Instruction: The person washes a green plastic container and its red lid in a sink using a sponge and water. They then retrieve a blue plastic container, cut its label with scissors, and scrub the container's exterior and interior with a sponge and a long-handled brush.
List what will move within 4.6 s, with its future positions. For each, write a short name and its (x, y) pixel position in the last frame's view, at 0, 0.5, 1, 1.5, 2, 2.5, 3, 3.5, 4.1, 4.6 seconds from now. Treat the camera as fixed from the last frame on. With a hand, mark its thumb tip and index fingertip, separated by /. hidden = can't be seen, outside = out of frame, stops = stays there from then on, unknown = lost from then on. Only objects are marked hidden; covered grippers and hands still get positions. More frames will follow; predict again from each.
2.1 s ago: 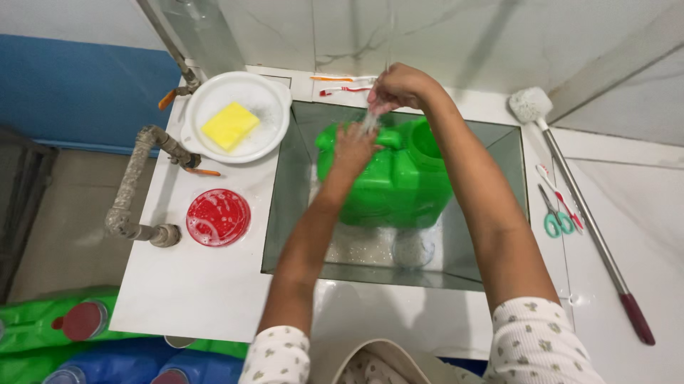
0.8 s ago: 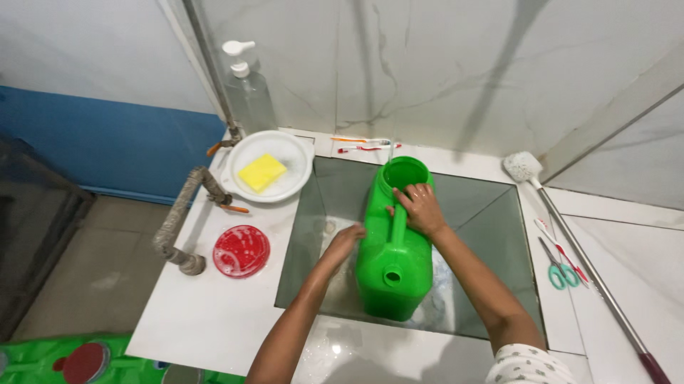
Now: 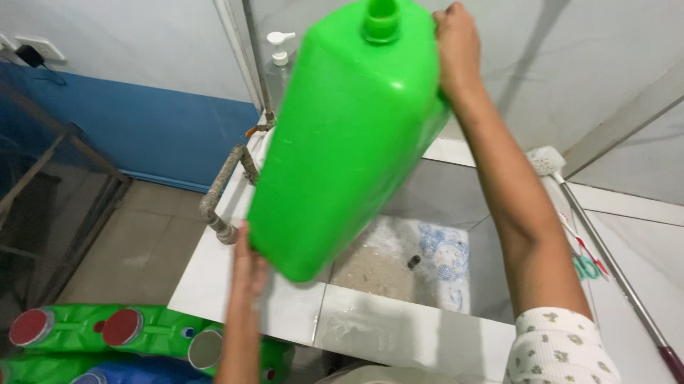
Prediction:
green plastic jerrycan: (344, 144) (366, 158) (373, 176) (361, 194) (344, 182) (341, 165) (349, 162) (371, 178) (374, 189) (474, 201)
left hand: (244, 227)/(266, 221) (281, 234)/(297, 225) (280, 248)/(296, 241) (263, 261)/(285, 256) (242, 260)/(264, 254) (239, 246)/(252, 238) (255, 236)/(268, 228) (279, 248)/(291, 247) (272, 248)/(283, 246) (456, 185)/(446, 133)
right hand: (431, 26)/(438, 30) (426, 39)/(433, 42) (405, 71)/(425, 69) (399, 92)/(416, 89) (405, 83)/(413, 80) (406, 71)/(427, 77) (404, 71)/(424, 73) (408, 84)/(429, 86) (434, 125)/(443, 107) (491, 198)/(487, 193)

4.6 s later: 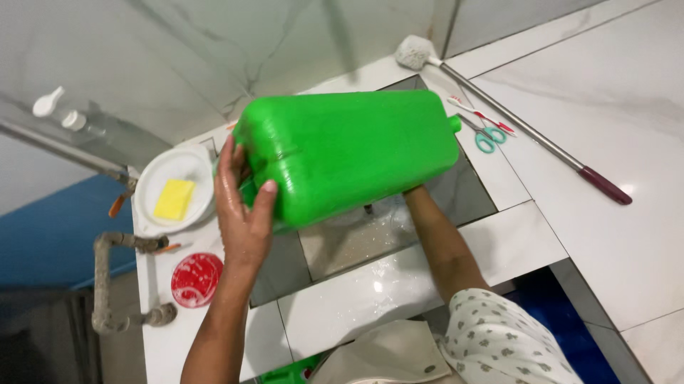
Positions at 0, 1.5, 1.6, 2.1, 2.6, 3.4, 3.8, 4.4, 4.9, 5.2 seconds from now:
green plastic jerrycan: (344, 155) (327, 193) (325, 196) (331, 180) (331, 178) (340, 190) (243, 158) (247, 188) (254, 206) (216, 186)
left hand: (271, 182)/(227, 137) (299, 190)/(291, 192) (295, 192)/(286, 194) (312, 155)/(293, 140) (311, 152)/(300, 143) (303, 193)/(304, 186) (245, 255)/(262, 242) (219, 304)/(237, 283) (211, 317)/(230, 297) (189, 309)/(205, 286)
right hand: (378, 128)/(377, 122) (289, 115)/(289, 121) (287, 116)/(288, 121) (277, 113)/(278, 121) (285, 111)/(284, 119) (309, 174)/(297, 147) (167, 65)/(159, 30) (201, 62)/(213, 50) (200, 80)/(218, 67) (180, 53)/(205, 46)

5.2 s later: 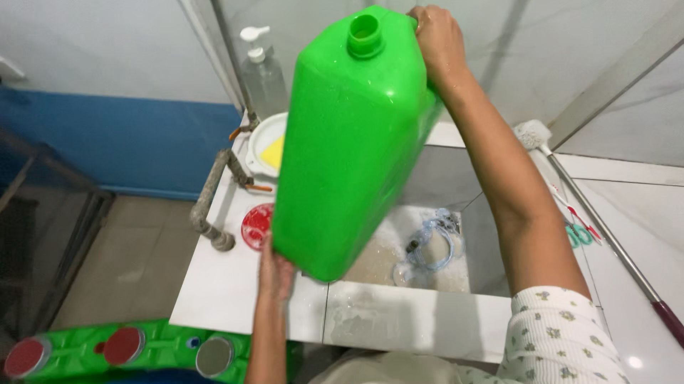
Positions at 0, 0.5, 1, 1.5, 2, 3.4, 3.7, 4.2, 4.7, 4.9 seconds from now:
green plastic jerrycan: (351, 147) (363, 157) (362, 161) (368, 158) (464, 172) (498, 164) stops
orange valve lever: (261, 189) (261, 189) (261, 189) (261, 189) (261, 189) (241, 168) stops
left hand: (263, 237)/(279, 226) (270, 237)/(289, 228) (262, 243)/(281, 237) (264, 228)/(284, 225) (431, 131)/(424, 104) (229, 159)/(227, 156) (240, 164)/(227, 157) (243, 163)/(229, 155) stops
right hand: (397, 33)/(415, 38) (395, 43)/(412, 46) (391, 52)/(408, 49) (423, 77)/(424, 74) (457, 184)/(449, 180) (441, 197)/(436, 195) (439, 196)/(434, 194) stops

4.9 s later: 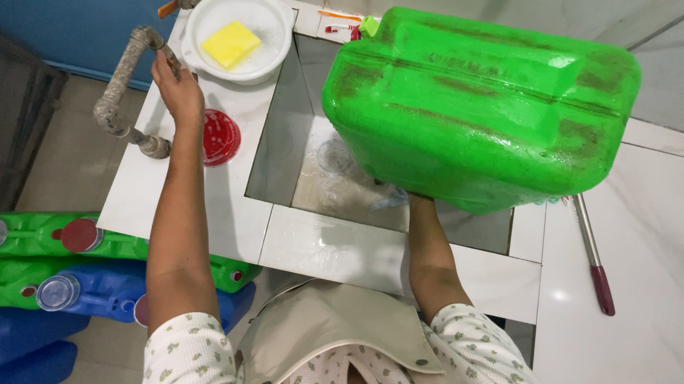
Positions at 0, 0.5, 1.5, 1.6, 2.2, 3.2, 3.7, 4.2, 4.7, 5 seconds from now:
green plastic jerrycan: (479, 109) (473, 99) (478, 102) (475, 109) (432, 182) (423, 199) stops
large red lid: (218, 137) (218, 137) (218, 137) (218, 137) (219, 130) (374, 93) (381, 55) (386, 79) (374, 52) (369, 60)
orange valve lever: (172, 64) (195, 78) (201, 91) stops
left hand: (182, 66)/(158, 48) (224, 98)/(200, 62) (285, 120)/(275, 100) (259, 129)/(245, 105) (239, 151)/(216, 101) (373, 67)/(375, 68) (385, 65)/(388, 53) (386, 28)/(393, 34) (359, 86)/(368, 79) (367, 74)/(370, 65)
right hand: (399, 135)/(397, 134) (394, 132)/(392, 131) (508, 127)/(509, 126) (531, 133)/(534, 132) (469, 182)/(485, 174) (384, 24)/(379, 33) (387, 19)/(379, 28) stops

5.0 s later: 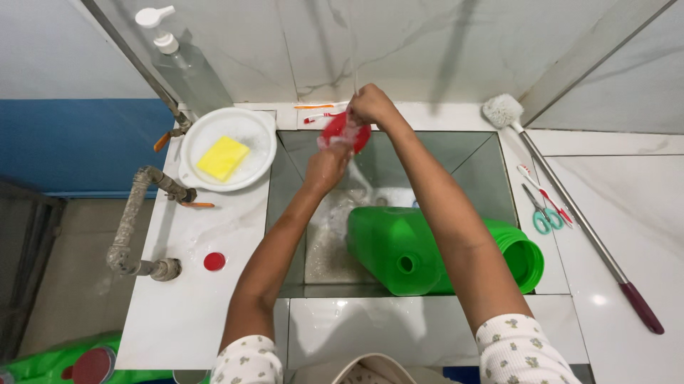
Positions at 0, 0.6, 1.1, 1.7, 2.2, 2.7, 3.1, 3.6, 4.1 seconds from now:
large red lid: (346, 132) (359, 126) (342, 120) (351, 143) (365, 119) (365, 133) (364, 138) (397, 130) (451, 149)
small red cap: (215, 261) (215, 261) (215, 261) (215, 261) (215, 261) (275, 211) (315, 177) (357, 142) (366, 125)
left hand: (347, 150)/(348, 141) (358, 137)/(356, 130) (342, 154)/(349, 146) (352, 130)/(352, 127) (324, 163)/(320, 142) (231, 268)/(220, 250) (245, 233)/(238, 223) (357, 132)/(359, 131) (358, 119)/(363, 118)
right hand: (356, 101)/(351, 108) (353, 101)/(348, 111) (355, 99)/(348, 107) (351, 103)/(346, 109) (368, 151)/(357, 145) (369, 161)/(359, 154) (373, 168)/(360, 161) (403, 145)/(401, 134) (474, 145)/(464, 142)

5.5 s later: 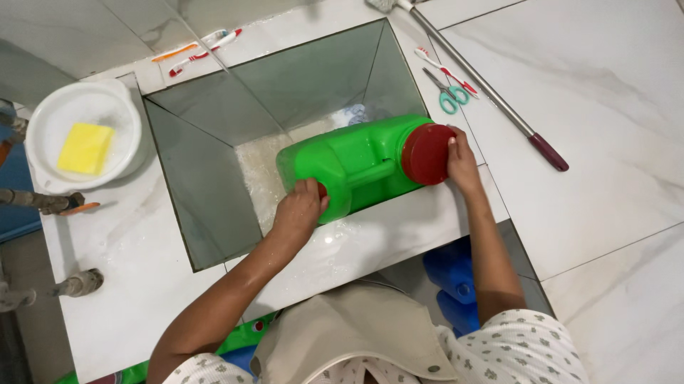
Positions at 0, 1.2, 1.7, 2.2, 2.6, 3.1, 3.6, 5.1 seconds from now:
green plastic jerrycan: (358, 169) (359, 163) (314, 158) (286, 153) (304, 133) (294, 146) (278, 163) (254, 179)
large red lid: (429, 154) (428, 148) (353, 115) (217, 103) (313, 75) (268, 80) (204, 120) (243, 130)
small red cap: (320, 192) (326, 185) (244, 195) (215, 139) (195, 101) (210, 170) (225, 238) (162, 281)
left hand: (326, 198)/(312, 192) (325, 194)/(318, 188) (321, 158)/(305, 140) (234, 152)/(222, 150) (268, 89)/(258, 73) (254, 131)/(249, 122) (224, 165)/(223, 171) (225, 203)/(211, 197)
right hand: (451, 138)/(448, 126) (411, 163)/(419, 122) (326, 110)/(337, 84) (226, 45)/(225, 55) (221, 40)/(220, 50) (225, 38)/(223, 45) (221, 47)/(222, 52) (208, 37)/(215, 43)

